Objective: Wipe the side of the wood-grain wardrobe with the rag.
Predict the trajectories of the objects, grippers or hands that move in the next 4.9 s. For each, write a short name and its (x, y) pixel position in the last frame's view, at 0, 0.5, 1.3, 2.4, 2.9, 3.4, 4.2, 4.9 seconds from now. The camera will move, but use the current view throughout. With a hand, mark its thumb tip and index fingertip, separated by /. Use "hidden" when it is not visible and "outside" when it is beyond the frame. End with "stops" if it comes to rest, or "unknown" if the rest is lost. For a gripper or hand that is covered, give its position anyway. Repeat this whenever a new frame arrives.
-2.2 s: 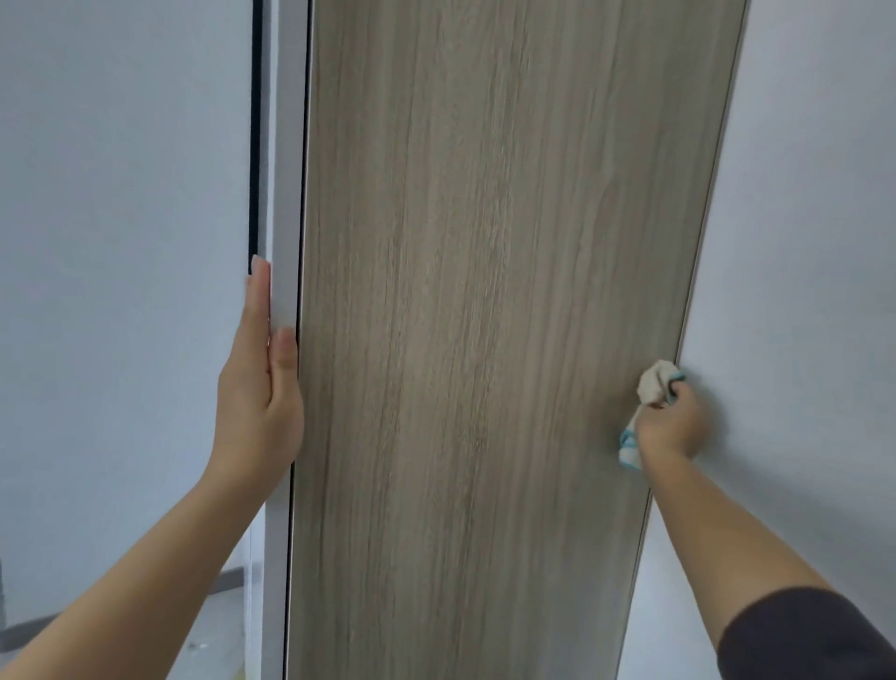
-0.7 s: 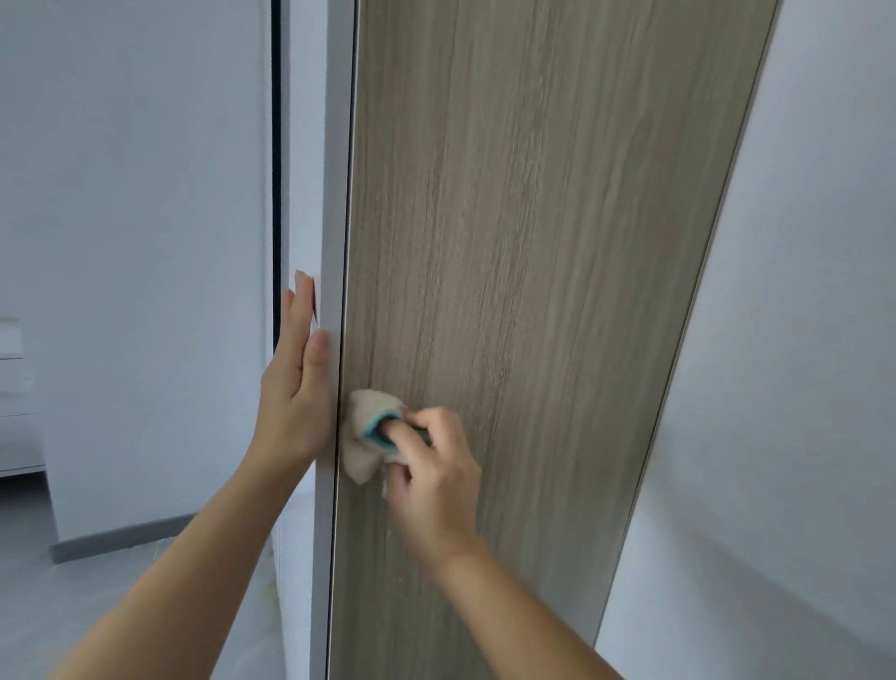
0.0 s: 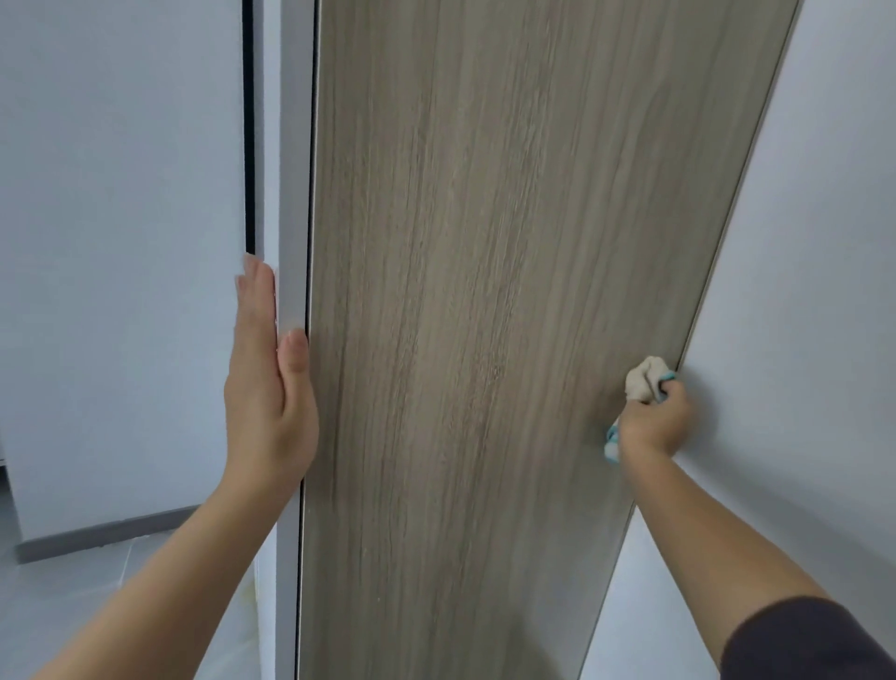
cream rag with teal trim: (640, 394) (656, 408) (353, 505) (585, 488) (638, 480) (501, 525) (301, 597) (500, 552)
left hand: (287, 328)/(261, 260) (290, 326)/(258, 258) (293, 327)/(261, 267) (288, 460)/(267, 409) (283, 462)/(269, 409) (287, 461)/(270, 409) (289, 487)/(271, 428) (279, 548)/(268, 503)
right hand: (641, 401)/(650, 382) (654, 411)/(645, 400) (374, 533)/(368, 487) (590, 493)/(595, 477) (647, 467)/(645, 463) (505, 534)/(516, 521) (312, 621)/(315, 607) (507, 573)/(512, 557)

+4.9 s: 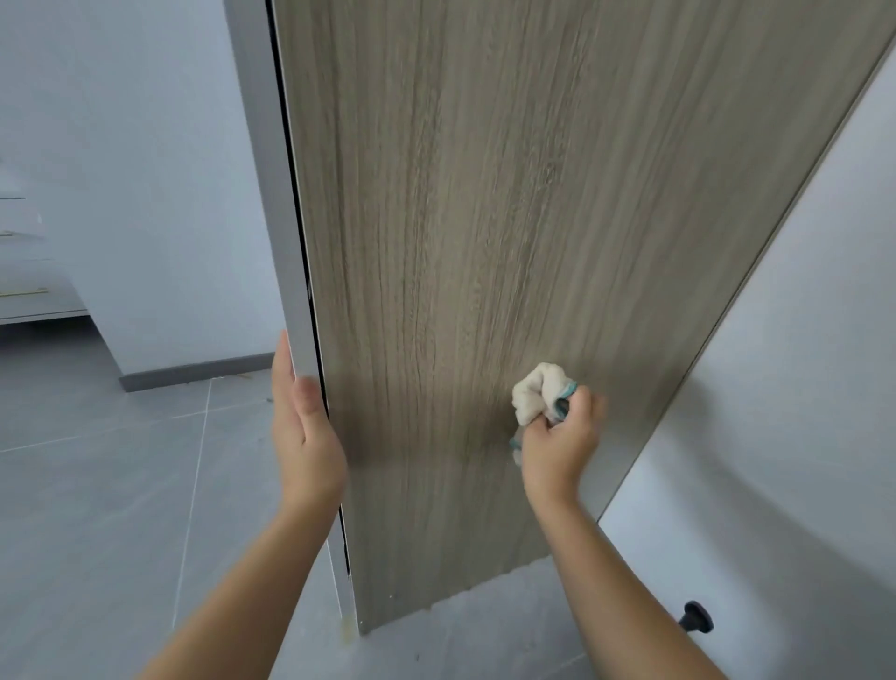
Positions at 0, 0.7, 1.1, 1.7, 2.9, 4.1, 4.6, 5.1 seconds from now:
cream rag with teal trim: (539, 400) (659, 399) (639, 411) (409, 476) (620, 444) (467, 515) (373, 547) (421, 542)
left hand: (301, 373)/(289, 333) (293, 378)/(286, 336) (294, 377)/(289, 337) (304, 376)/(292, 332) (309, 412)/(304, 378) (316, 412)/(308, 388) (321, 416)/(302, 384) (314, 490)/(350, 480)
right hand: (545, 419)/(552, 404) (667, 394)/(691, 395) (648, 405)/(648, 405) (409, 479)/(420, 470) (626, 436)/(637, 438) (475, 511)/(468, 505) (383, 557)/(382, 544) (435, 533)/(430, 531)

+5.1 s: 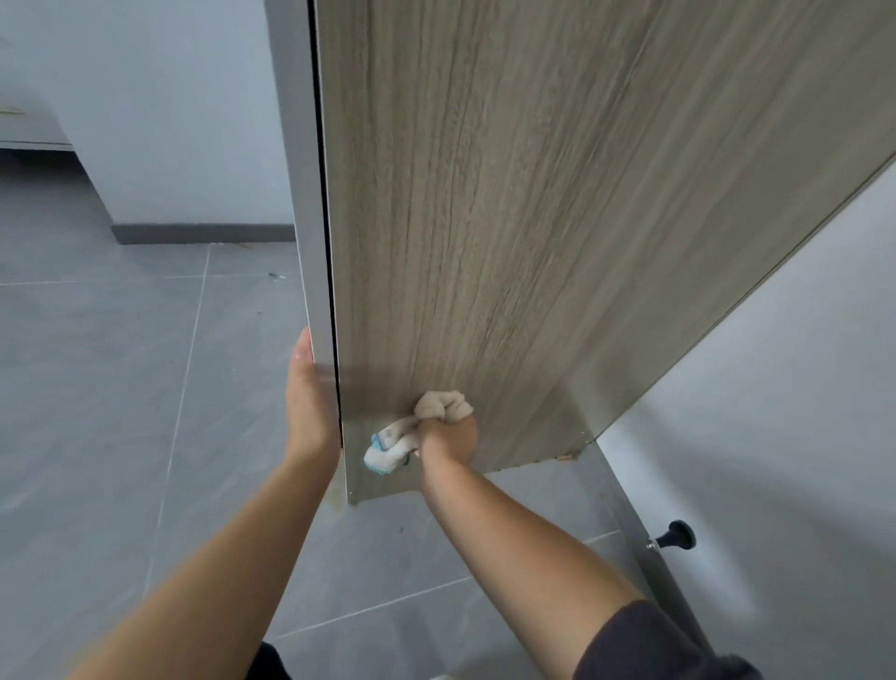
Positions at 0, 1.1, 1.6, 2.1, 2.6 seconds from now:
cream rag with teal trim: (417, 422) hidden hidden (366, 467) (374, 491)

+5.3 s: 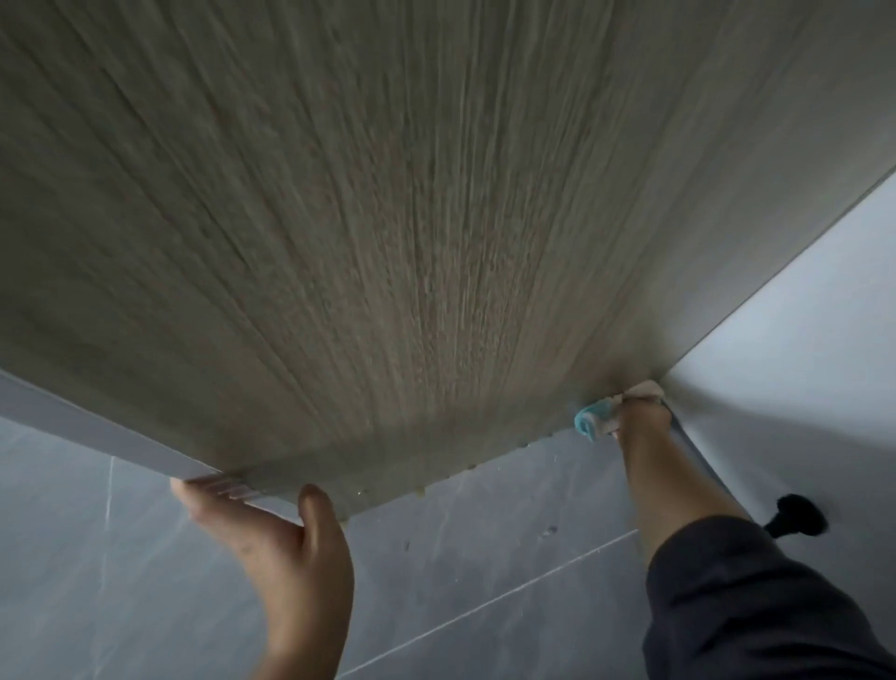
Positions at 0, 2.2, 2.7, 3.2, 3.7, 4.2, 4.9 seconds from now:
cream rag with teal trim: (613, 409) hidden (425, 484) (340, 503) (335, 540) (309, 625) hidden
left hand: (302, 497)/(221, 459) (310, 493)/(191, 466) (271, 546)/(198, 445) (253, 563)/(205, 442) (220, 562)/(186, 454) (254, 555)/(281, 551) unknown

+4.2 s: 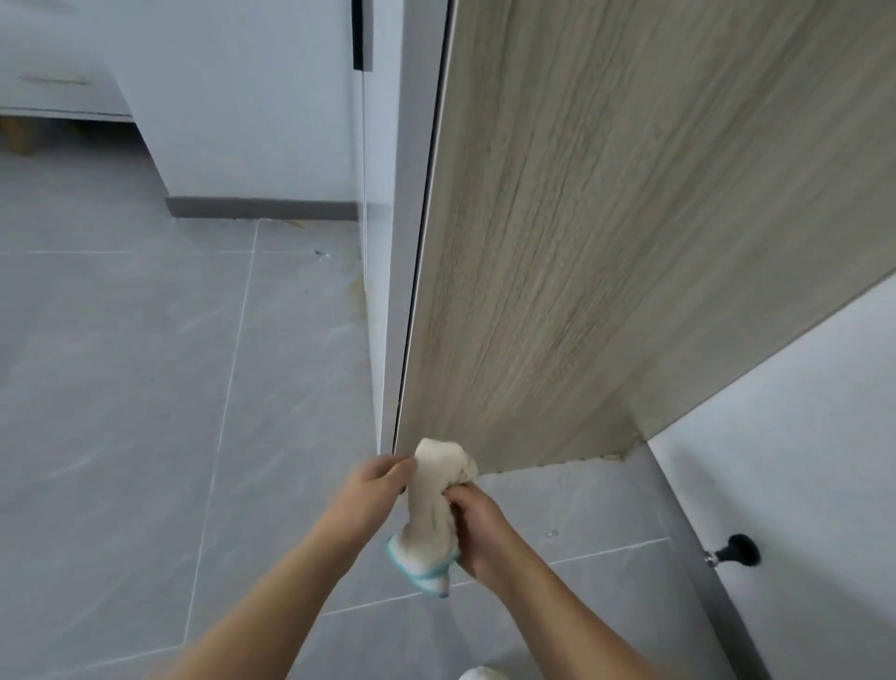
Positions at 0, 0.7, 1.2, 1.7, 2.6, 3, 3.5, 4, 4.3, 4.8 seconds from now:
cream rag with teal trim: (431, 513) (606, 267) hidden hidden hidden hidden hidden hidden hidden outside
left hand: (411, 460)/(423, 464) (575, 215)/(590, 142) unknown
right hand: (435, 497)/(414, 488) (587, 270)/(578, 216) unknown

